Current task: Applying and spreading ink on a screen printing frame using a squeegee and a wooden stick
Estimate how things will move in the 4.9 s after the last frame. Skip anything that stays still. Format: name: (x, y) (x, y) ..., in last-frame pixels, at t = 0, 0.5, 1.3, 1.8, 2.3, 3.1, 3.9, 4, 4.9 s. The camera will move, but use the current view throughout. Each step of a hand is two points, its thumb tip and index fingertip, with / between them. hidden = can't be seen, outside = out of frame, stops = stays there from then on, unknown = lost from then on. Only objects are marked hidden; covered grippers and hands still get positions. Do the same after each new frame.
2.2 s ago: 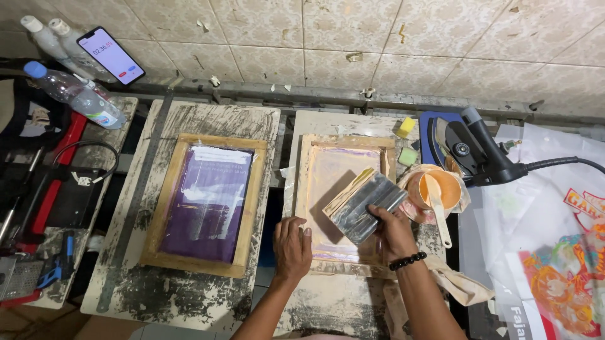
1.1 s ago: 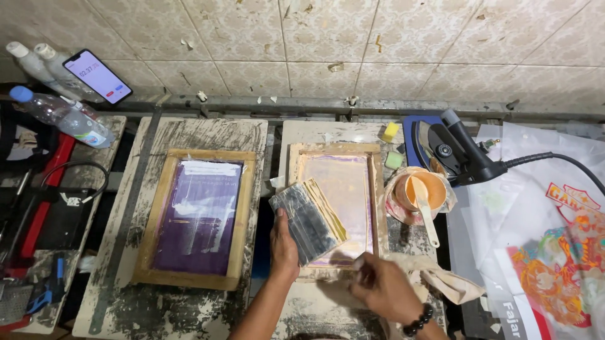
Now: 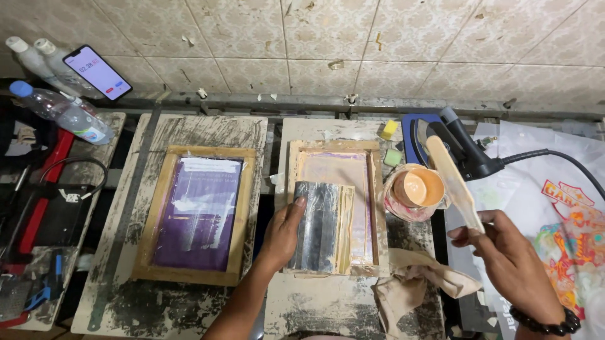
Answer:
metal-handled squeegee: (322, 228) (321, 232) (314, 229) (312, 225) (309, 220) (306, 209) (311, 217) (309, 219) (307, 213)
flat wooden stick: (455, 183) (391, 200) (388, 208) (379, 231) (379, 258) (390, 244) (382, 200) (380, 202) (372, 251)
left hand: (301, 200)/(306, 196) (304, 200)/(310, 195) (295, 198)/(304, 192) (292, 194)/(298, 189) (290, 189)/(294, 189) (287, 180)/(292, 177) (291, 187)/(298, 186) (289, 189)/(296, 185) (287, 183)/(290, 182)
right hand: (471, 230)/(467, 232) (427, 219)/(436, 224) (420, 223)/(441, 233) (414, 245)/(431, 250) (410, 270)/(425, 275) (413, 244)/(435, 267) (416, 216)/(408, 218) (415, 219)/(407, 218) (408, 267)/(393, 256)

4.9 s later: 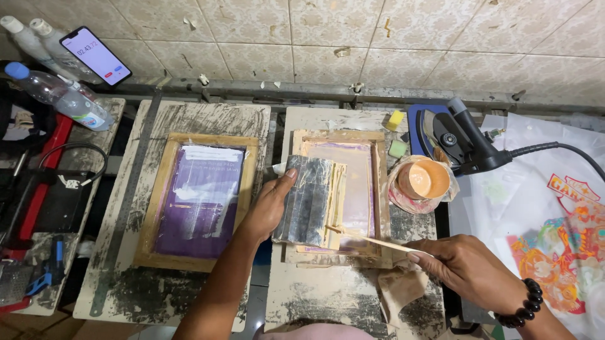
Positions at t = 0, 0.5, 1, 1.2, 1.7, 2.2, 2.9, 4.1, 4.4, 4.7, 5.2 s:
metal-handled squeegee: (311, 203) (306, 191) (286, 196) (284, 199) (290, 198) (295, 203) (297, 204) (297, 203) (295, 200) (294, 197) (277, 185)
flat wooden stick: (377, 242) (381, 269) (367, 192) (348, 184) (346, 200) (385, 188) (372, 187) (364, 225) (363, 237) (361, 248) (377, 209)
left hand: (292, 172)/(294, 171) (284, 161)/(287, 164) (261, 172)/(267, 169) (259, 174)/(264, 181) (271, 168)/(269, 180) (275, 177)/(279, 176) (277, 174)/(281, 173) (276, 173)/(282, 172) (275, 170)/(278, 172) (274, 168)/(276, 171) (251, 161)/(251, 169)
right hand: (414, 258)/(398, 247) (410, 279)/(395, 274) (380, 218)/(383, 198) (361, 217)/(359, 196) (359, 230)/(353, 217) (424, 217)/(415, 213) (416, 206)/(406, 192) (413, 245)/(397, 228) (412, 257)/(395, 239) (410, 266)/(394, 249) (410, 233)/(402, 218)

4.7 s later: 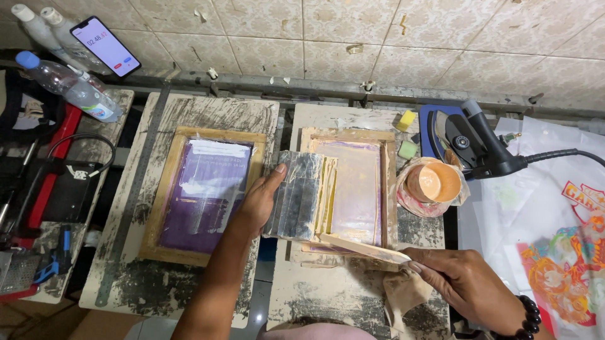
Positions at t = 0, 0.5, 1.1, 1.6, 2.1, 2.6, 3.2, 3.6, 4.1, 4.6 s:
metal-handled squeegee: (301, 195) (283, 183) (282, 188) (281, 187) (282, 190) (286, 190) (281, 193) (282, 193) (285, 193) (293, 197)
flat wooden stick: (368, 250) (385, 211) (359, 191) (360, 190) (358, 185) (359, 209) (350, 178) (341, 181) (342, 196) (389, 202)
left hand: (281, 166)/(283, 168) (259, 158)/(258, 165) (256, 164)/(257, 169) (260, 155)/(254, 170) (264, 158)/(256, 172) (261, 166)/(265, 166) (263, 163)/(257, 173) (263, 163)/(257, 175) (267, 165)/(261, 176) (271, 171)/(275, 174)
right hand: (418, 272)/(401, 253) (418, 237)/(410, 221) (375, 222)/(374, 204) (377, 221)/(373, 206) (366, 221)/(366, 203) (370, 238)/(368, 224) (364, 215)/(362, 198) (353, 218)/(346, 204) (357, 235)/(349, 221) (414, 239)/(404, 227)

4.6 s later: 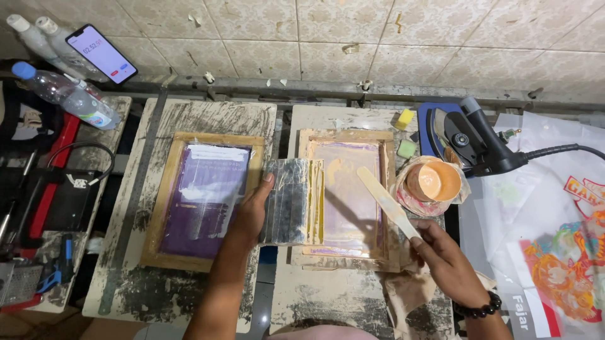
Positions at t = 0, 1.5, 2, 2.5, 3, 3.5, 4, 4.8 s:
metal-handled squeegee: (292, 201) (304, 197) (301, 190) (294, 185) (292, 183) (292, 189) (285, 193) (287, 196)
flat wooden stick: (389, 203) (364, 235) (371, 254) (364, 236) (358, 239) (370, 236) (377, 198) (361, 197)
left hand: (269, 175)/(273, 178) (281, 178)/(282, 181) (274, 171)/(277, 178) (260, 175)/(264, 170) (261, 174)/(265, 166) (267, 174)/(271, 200) (258, 178)/(265, 205) (258, 179)/(275, 205)
right hand: (415, 239)/(405, 228) (392, 258)/(385, 249) (387, 275)/(382, 259) (387, 262)/(380, 253) (386, 271)/(386, 248) (393, 263)/(398, 243) (391, 229)/(393, 214) (373, 232)/(367, 216)

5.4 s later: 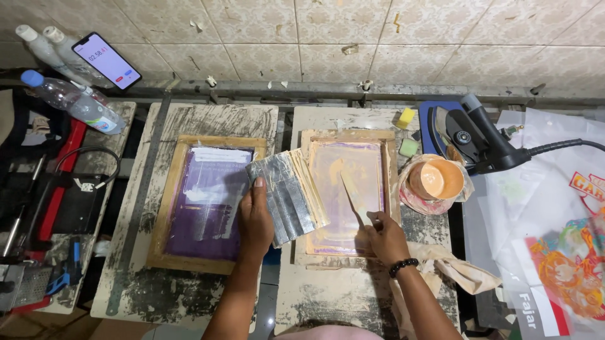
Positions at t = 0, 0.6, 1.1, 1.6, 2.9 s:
metal-handled squeegee: (287, 197) (292, 195) (290, 201) (300, 209) (299, 210)
flat wooden stick: (354, 196) (354, 208) (383, 219) (402, 215) (370, 196)
left hand: (258, 181)/(277, 202) (263, 172)/(283, 194) (260, 185)/(264, 183) (270, 190)/(272, 190) (269, 186)/(270, 190)
right hand: (367, 228)/(367, 217) (369, 242)/(364, 228) (416, 242)/(398, 239) (440, 242)/(425, 241) (371, 241)/(373, 215)

